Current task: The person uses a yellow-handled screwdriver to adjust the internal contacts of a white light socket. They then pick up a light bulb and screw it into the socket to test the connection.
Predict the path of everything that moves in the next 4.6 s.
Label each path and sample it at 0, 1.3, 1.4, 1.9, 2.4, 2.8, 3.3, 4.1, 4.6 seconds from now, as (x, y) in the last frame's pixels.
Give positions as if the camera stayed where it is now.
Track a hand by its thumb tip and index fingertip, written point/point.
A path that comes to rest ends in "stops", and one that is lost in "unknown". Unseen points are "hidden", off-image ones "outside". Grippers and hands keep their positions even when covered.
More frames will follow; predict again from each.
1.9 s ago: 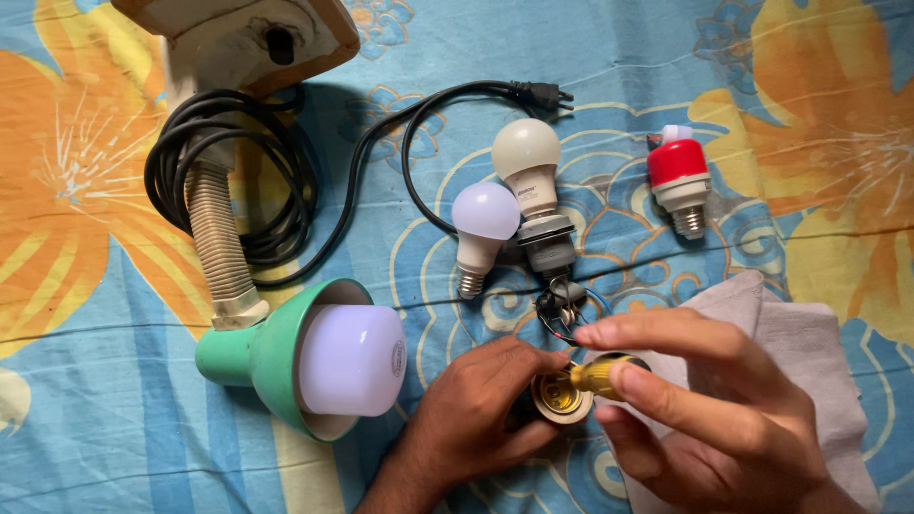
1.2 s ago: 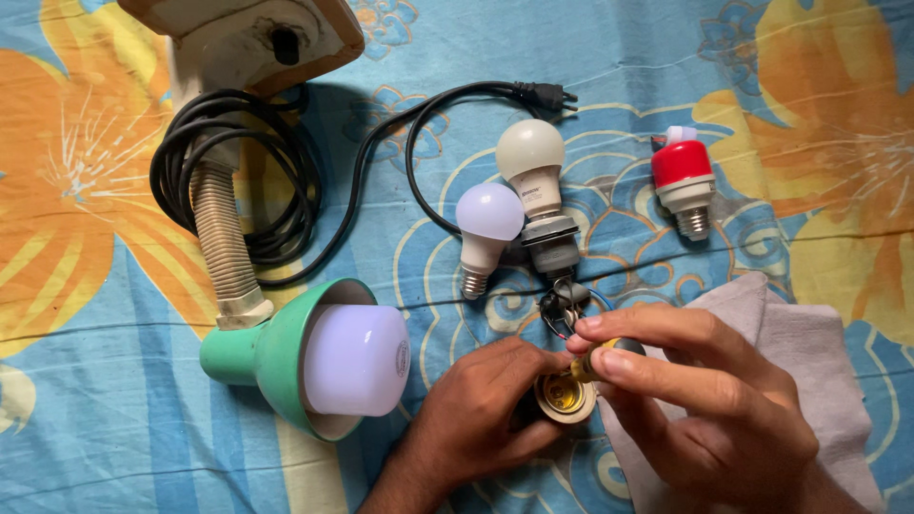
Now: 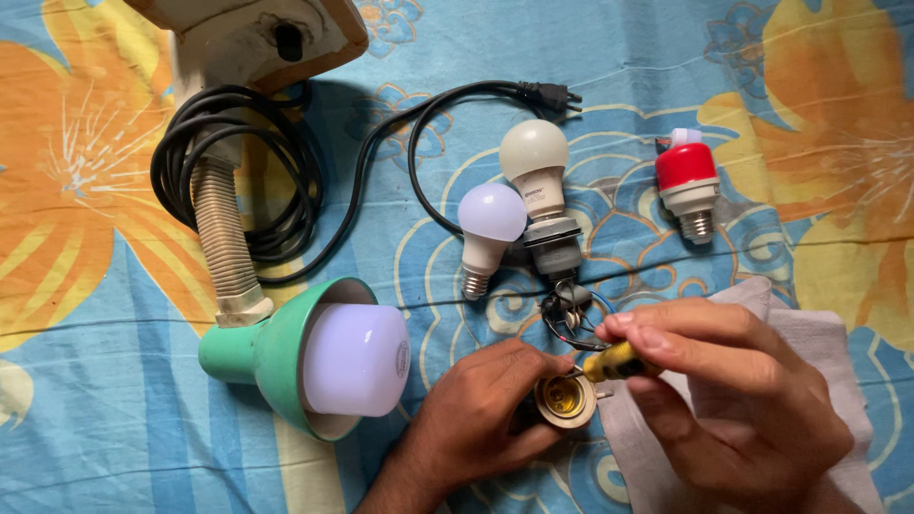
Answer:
yellow-handled screwdriver: (613, 363) (615, 372) (614, 372) (619, 370) (609, 370) (615, 370) (610, 393) (595, 390) (607, 386)
right hand: (623, 369)/(654, 333) (589, 390)/(646, 357) (595, 391)/(649, 349) (608, 390)/(666, 357) (600, 391)/(655, 358) (593, 393)/(656, 355) (570, 411)/(626, 392) (579, 412)/(616, 394) (610, 403)/(651, 382)

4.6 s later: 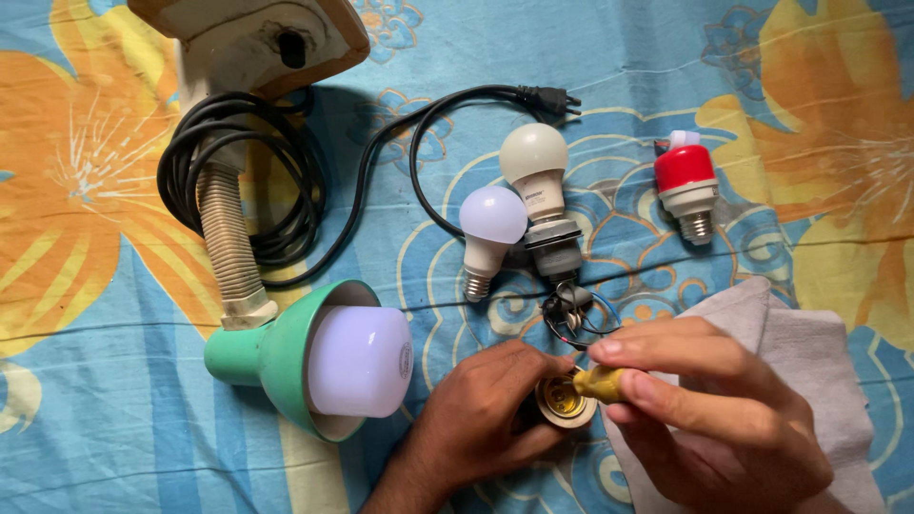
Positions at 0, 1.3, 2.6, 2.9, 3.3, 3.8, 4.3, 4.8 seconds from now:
yellow-handled screwdriver: (601, 383) (607, 385) (600, 384) (594, 386) (613, 398) (601, 415) (606, 407) (603, 402)
right hand: (604, 399)/(644, 378) (629, 391)/(665, 377) (582, 395)/(628, 380) (610, 389)/(630, 374) (637, 419)/(665, 404) (585, 453)/(632, 432) (592, 444)/(636, 421) (597, 420)/(644, 396)

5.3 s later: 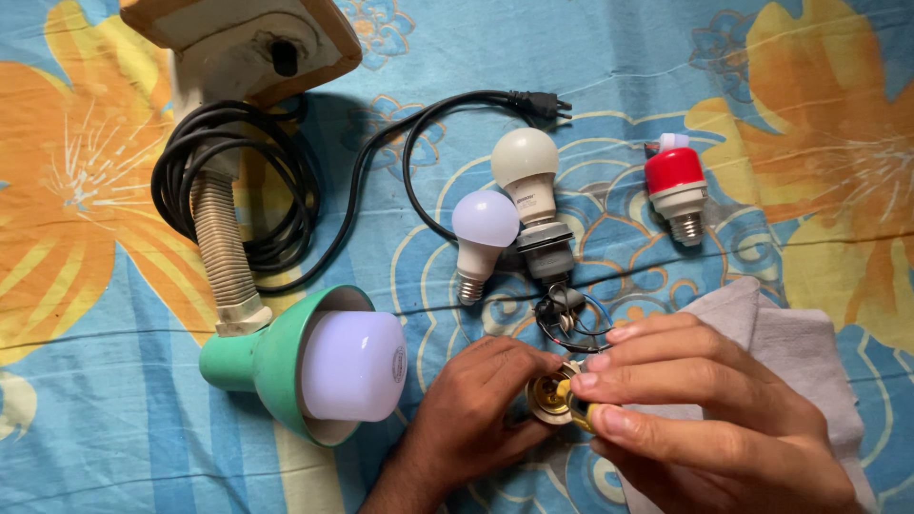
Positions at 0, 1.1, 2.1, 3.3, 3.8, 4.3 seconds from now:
yellow-handled screwdriver: (580, 405) (596, 388) (581, 395) (576, 390) (580, 386) (602, 397)
right hand: (584, 429)/(614, 412) (595, 412)/(617, 397) (579, 414)/(598, 390) (572, 421)/(599, 384) (571, 413)/(602, 379) (609, 428)/(642, 395)

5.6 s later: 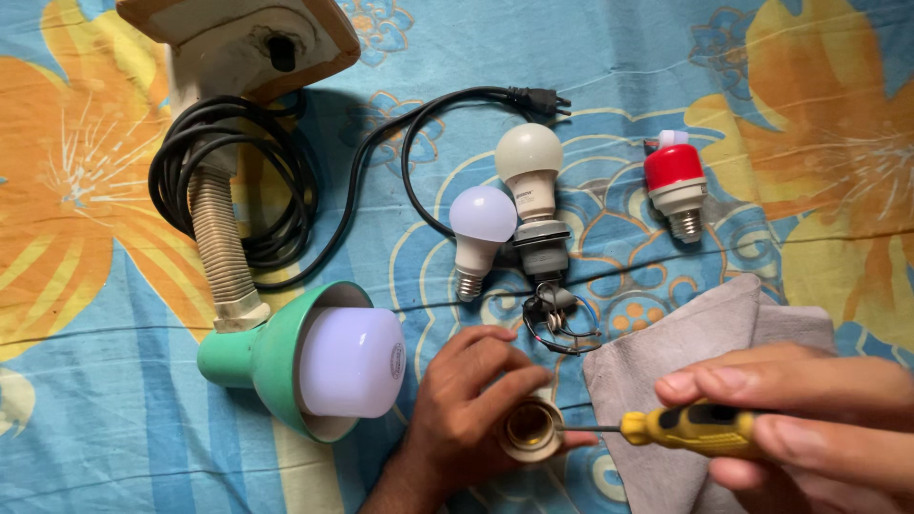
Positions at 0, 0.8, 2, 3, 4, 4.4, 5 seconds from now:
yellow-handled screwdriver: (674, 427) (663, 390) (608, 383) (593, 373) (605, 382) stops
white light socket with brass interior: (531, 428) (535, 388) (561, 388) stops
left hand: (591, 441)/(549, 379) (546, 423)/(543, 352) (553, 410)/(548, 353) (556, 403)/(543, 354) (559, 410)/(551, 358) stops
right hand: (697, 437)/(719, 389) (683, 407)/(716, 380) (602, 409)/(658, 385) (586, 388)/(632, 364) (607, 400)/(657, 378) (600, 412)/(642, 379) (626, 419)/(665, 380)

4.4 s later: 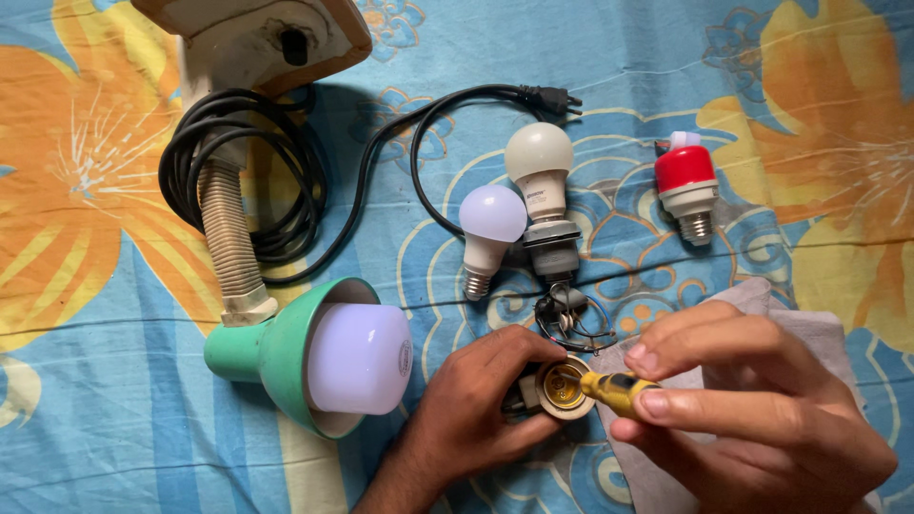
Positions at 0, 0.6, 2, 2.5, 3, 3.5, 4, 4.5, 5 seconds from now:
yellow-handled screwdriver: (613, 390) (611, 390) (616, 390) (619, 385) (619, 377) (617, 373) (616, 373) (627, 370) (624, 366)
left hand: (565, 413)/(557, 359) (567, 414)/(559, 359) (568, 415)/(557, 360) (566, 413)/(555, 359) (566, 413)/(553, 359) (565, 415)/(554, 360) (563, 415)/(553, 360) (562, 420)/(558, 360) (557, 419)/(554, 387)
right hand: (610, 415)/(653, 382) (636, 422)/(676, 383) (604, 413)/(668, 375) (603, 402)/(665, 372) (623, 401)/(681, 361) (637, 394)/(681, 362) (659, 385)/(676, 362) (654, 388)/(691, 354) (638, 386)/(683, 355)

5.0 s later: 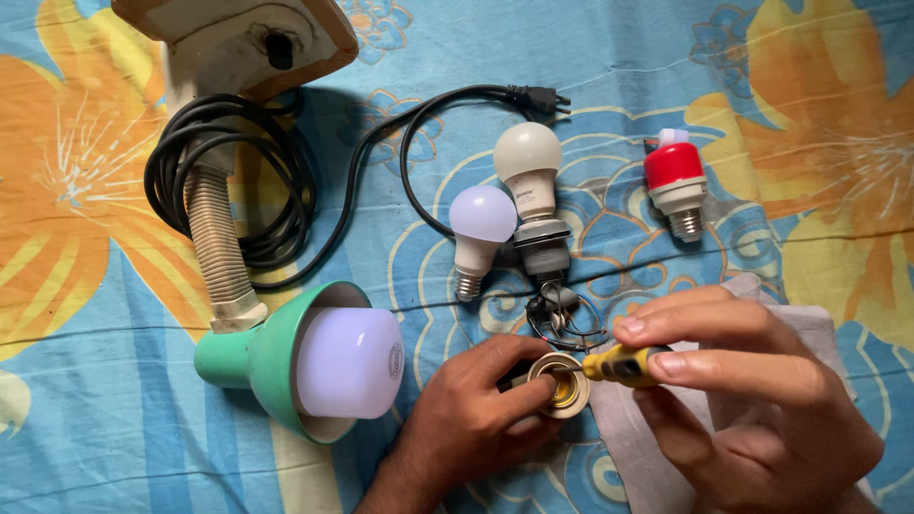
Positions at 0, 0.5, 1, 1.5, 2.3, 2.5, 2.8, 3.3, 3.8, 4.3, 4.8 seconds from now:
yellow-handled screwdriver: (618, 366) (621, 360) (626, 361) (625, 357) (629, 357) (638, 361) (648, 367) (628, 364) stops
left hand: (553, 419)/(549, 386) (555, 415)/(548, 383) (555, 415)/(549, 381) (557, 420)/(552, 380) (553, 420)/(548, 383) (555, 418)/(545, 384) (555, 414)/(550, 376) (559, 420)/(552, 365) stops
right hand: (633, 385)/(678, 354) (625, 375)/(675, 352) (622, 384)/(680, 354) (619, 381)/(676, 346) (629, 377)/(690, 336) (642, 382)/(715, 339) (649, 385)/(731, 352) (622, 381)/(698, 352) (617, 381)/(689, 353) (627, 376)/(697, 338) (625, 375)/(695, 342)

